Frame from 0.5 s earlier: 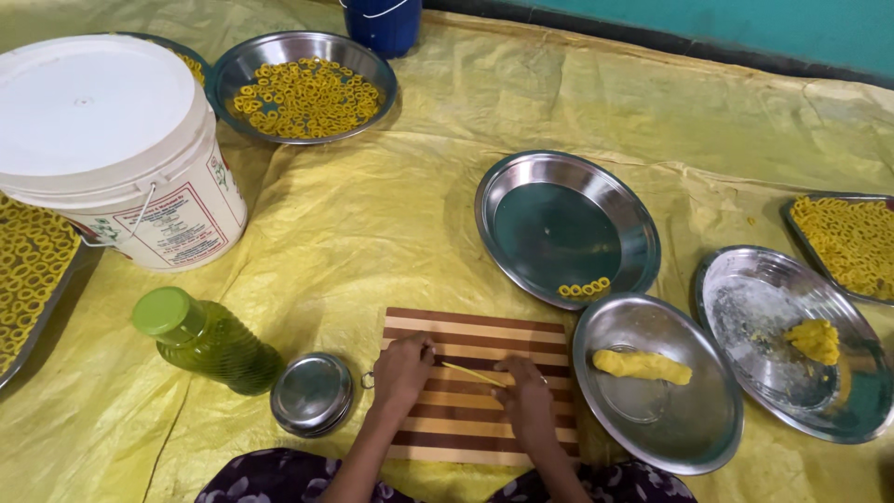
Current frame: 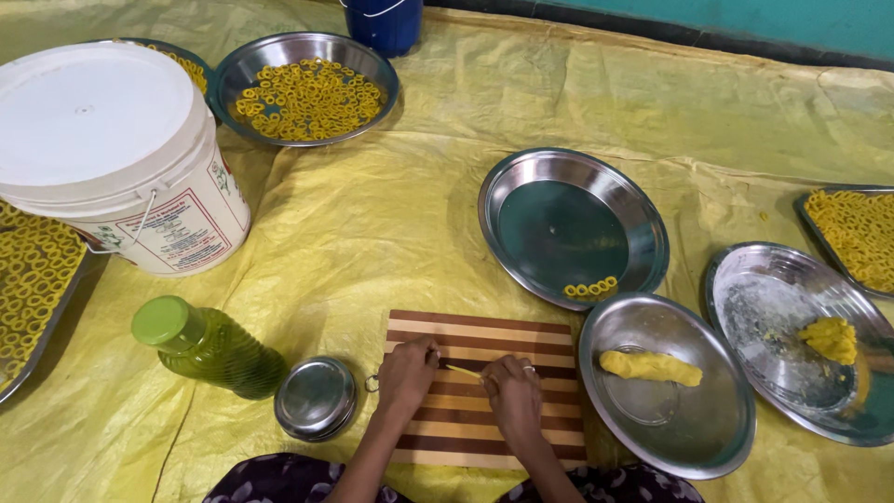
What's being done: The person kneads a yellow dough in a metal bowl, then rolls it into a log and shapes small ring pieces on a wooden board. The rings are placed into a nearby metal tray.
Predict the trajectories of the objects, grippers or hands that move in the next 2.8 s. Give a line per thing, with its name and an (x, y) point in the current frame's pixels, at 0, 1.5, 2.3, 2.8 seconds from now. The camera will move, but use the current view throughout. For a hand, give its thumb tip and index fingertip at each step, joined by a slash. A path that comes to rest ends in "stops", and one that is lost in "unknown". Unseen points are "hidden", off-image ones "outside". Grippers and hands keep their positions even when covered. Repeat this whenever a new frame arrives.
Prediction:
left hand: (436, 352)/(435, 353) (457, 380)/(455, 377) (463, 365)/(465, 362) (470, 372)/(472, 363)

